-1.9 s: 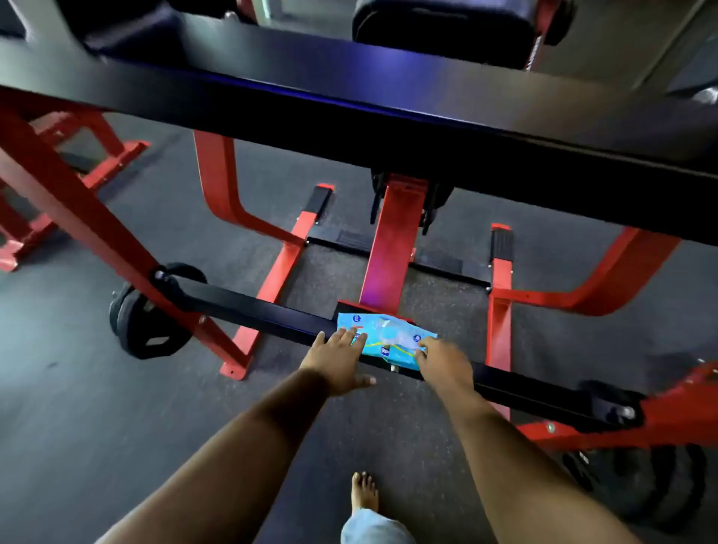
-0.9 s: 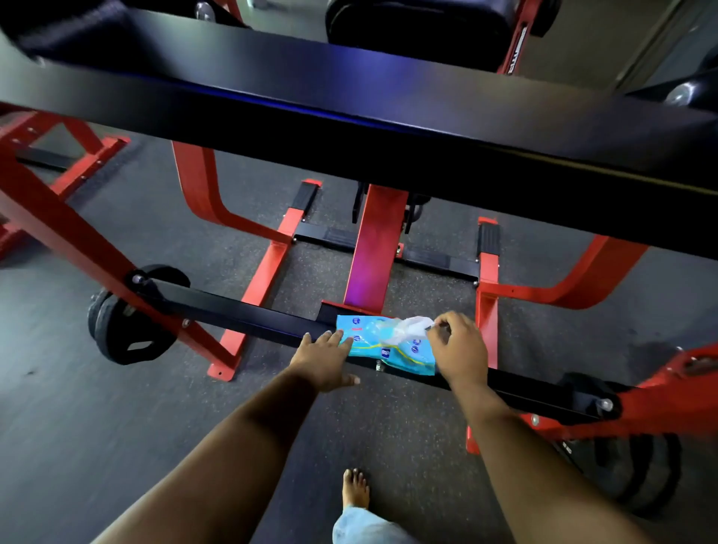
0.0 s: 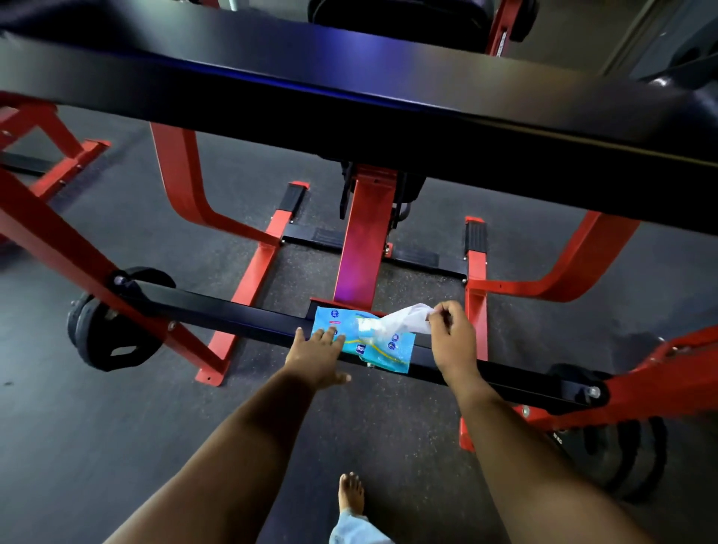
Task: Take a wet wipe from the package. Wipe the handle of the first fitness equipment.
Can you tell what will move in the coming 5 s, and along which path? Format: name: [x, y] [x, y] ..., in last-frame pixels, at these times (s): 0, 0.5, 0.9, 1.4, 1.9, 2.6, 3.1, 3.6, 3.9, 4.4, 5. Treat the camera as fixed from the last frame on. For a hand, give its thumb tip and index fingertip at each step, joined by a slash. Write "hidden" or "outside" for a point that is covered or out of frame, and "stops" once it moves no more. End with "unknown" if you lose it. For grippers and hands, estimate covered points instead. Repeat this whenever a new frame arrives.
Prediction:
blue wet wipe package: [365, 339] [362, 334] [378, 325] [378, 325] hidden hidden hidden hidden hidden hidden hidden
white wet wipe: [404, 321] [385, 343] [223, 417] outside outside outside outside outside outside outside outside
left hand: [351, 374]/[341, 329] [337, 375]/[319, 327] [177, 474]/[156, 396] outside outside outside outside outside outside outside outside
right hand: [434, 316]/[433, 320] [399, 319]/[398, 320] [228, 388]/[233, 397] outside outside outside outside outside outside outside outside

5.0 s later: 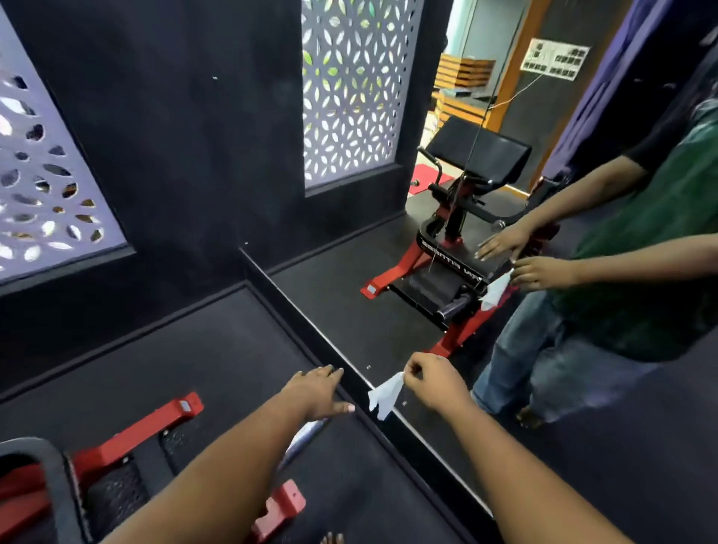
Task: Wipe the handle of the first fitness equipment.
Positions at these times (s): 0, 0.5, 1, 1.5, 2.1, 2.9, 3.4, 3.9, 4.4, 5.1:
white wet wipe: [386, 396] [369, 299] [299, 277] [181, 244] [69, 263] outside outside outside outside outside
left hand: [353, 405]/[340, 362] [353, 313]/[332, 290] [300, 280]/[282, 269] [167, 245]/[172, 250] [63, 252]/[58, 269] outside outside outside outside outside
right hand: [411, 376]/[410, 381] [376, 281]/[375, 283] [304, 253]/[303, 255] [188, 224]/[192, 228] [65, 245]/[67, 250] outside outside outside outside outside

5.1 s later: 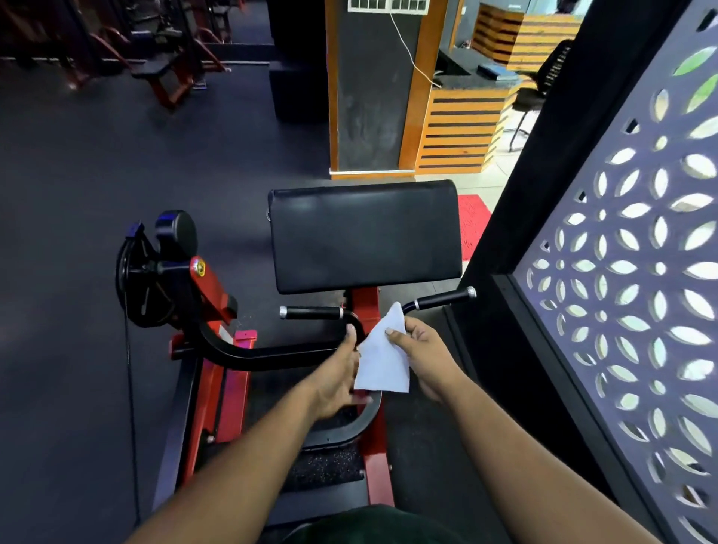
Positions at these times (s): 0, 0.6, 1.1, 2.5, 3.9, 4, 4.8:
white wet wipe: [384, 354] [361, 324] [361, 318] [395, 325] [441, 297] [422, 302] [444, 295]
left hand: [355, 326]/[388, 356] [338, 306]/[353, 307] [351, 304]/[344, 287] [363, 325]/[363, 308] [361, 326]/[357, 324] stops
right hand: [388, 331]/[382, 331] [387, 322]/[367, 310] [365, 319]/[363, 317] [402, 331]/[402, 331] [446, 315]/[443, 294] [428, 319]/[423, 299] [435, 305]/[447, 293]

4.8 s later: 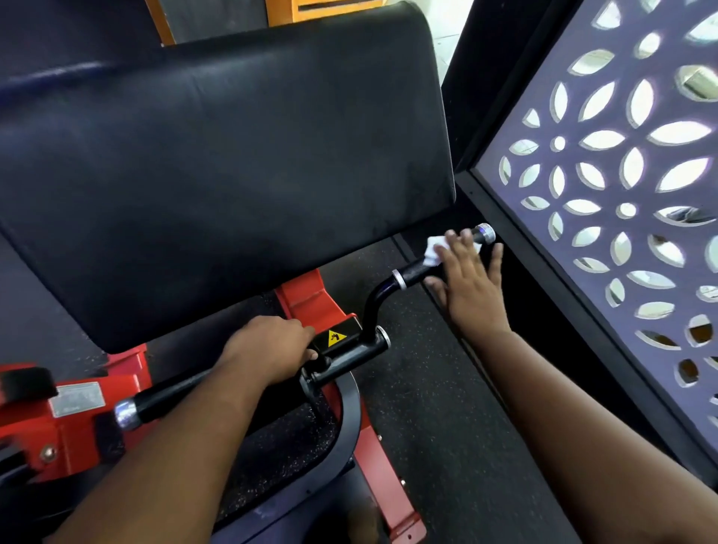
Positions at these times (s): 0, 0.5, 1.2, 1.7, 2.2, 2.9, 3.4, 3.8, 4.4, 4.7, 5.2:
white wet wipe: [442, 250] [417, 265] [422, 262] [442, 249] [437, 253] [419, 262] [406, 269] [429, 259] [462, 261] [471, 233] [450, 259]
right hand: [433, 273]/[444, 244] [405, 298]/[415, 260] [417, 279]/[416, 252] [434, 265]/[433, 244] [432, 268]/[431, 244] [421, 247]/[441, 253] [398, 289]/[394, 266] [402, 270]/[444, 255] [468, 234]/[458, 238] [512, 221]/[472, 226] [430, 248]/[442, 253]

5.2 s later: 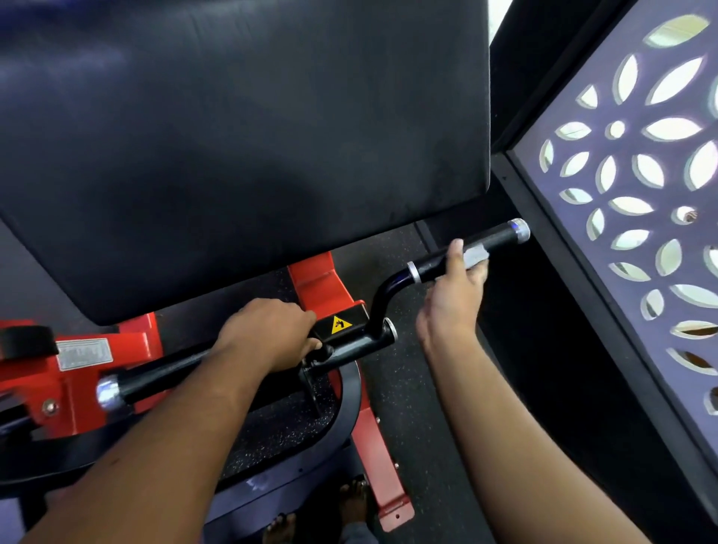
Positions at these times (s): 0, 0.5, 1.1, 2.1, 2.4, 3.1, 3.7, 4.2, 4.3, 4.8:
white wet wipe: [475, 256] [501, 239] [421, 255] [426, 285] [447, 281] [433, 265] [456, 250] [469, 244] [494, 240] [437, 251]
right hand: [453, 242]/[466, 247] [468, 238]/[517, 249] [459, 237]/[430, 245] [428, 262]/[417, 270] [459, 278]/[451, 264] [417, 288]/[425, 253] [433, 274]/[438, 246] [460, 264]/[469, 230] [469, 257]/[490, 225] [416, 265]/[432, 261]

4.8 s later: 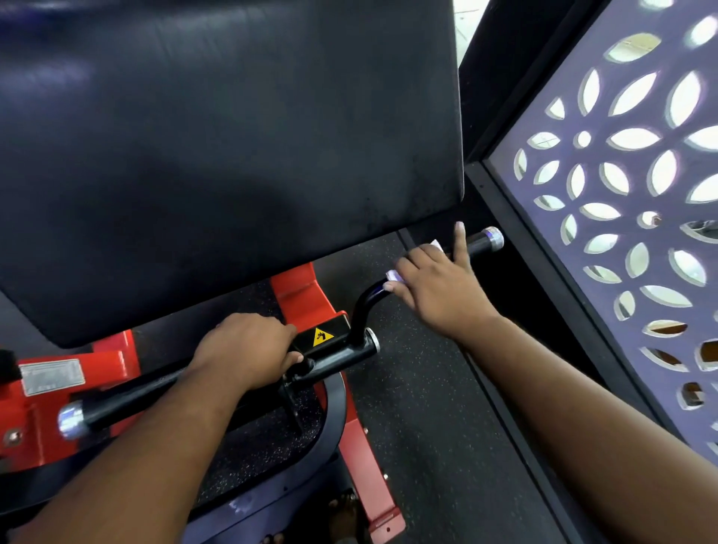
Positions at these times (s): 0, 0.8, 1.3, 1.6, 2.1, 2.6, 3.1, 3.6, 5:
white wet wipe: [415, 260] [466, 249] [429, 264] [461, 252] [399, 268] [342, 336] [159, 378] [188, 373] [192, 371]
left hand: [302, 351]/[285, 338] [303, 349]/[286, 337] [303, 349]/[284, 336] [303, 349]/[284, 336] [302, 350]/[283, 337] [229, 379]/[211, 341] [82, 433]/[88, 385] [98, 423]/[97, 390] [117, 415]/[102, 381]
right hand: [394, 276]/[410, 271] [448, 268]/[462, 236] [407, 287]/[420, 251] [435, 267]/[479, 252] [419, 257]/[402, 260] [350, 338]/[344, 319] [139, 411]/[155, 362] [166, 399]/[174, 354] [224, 346]/[191, 349]

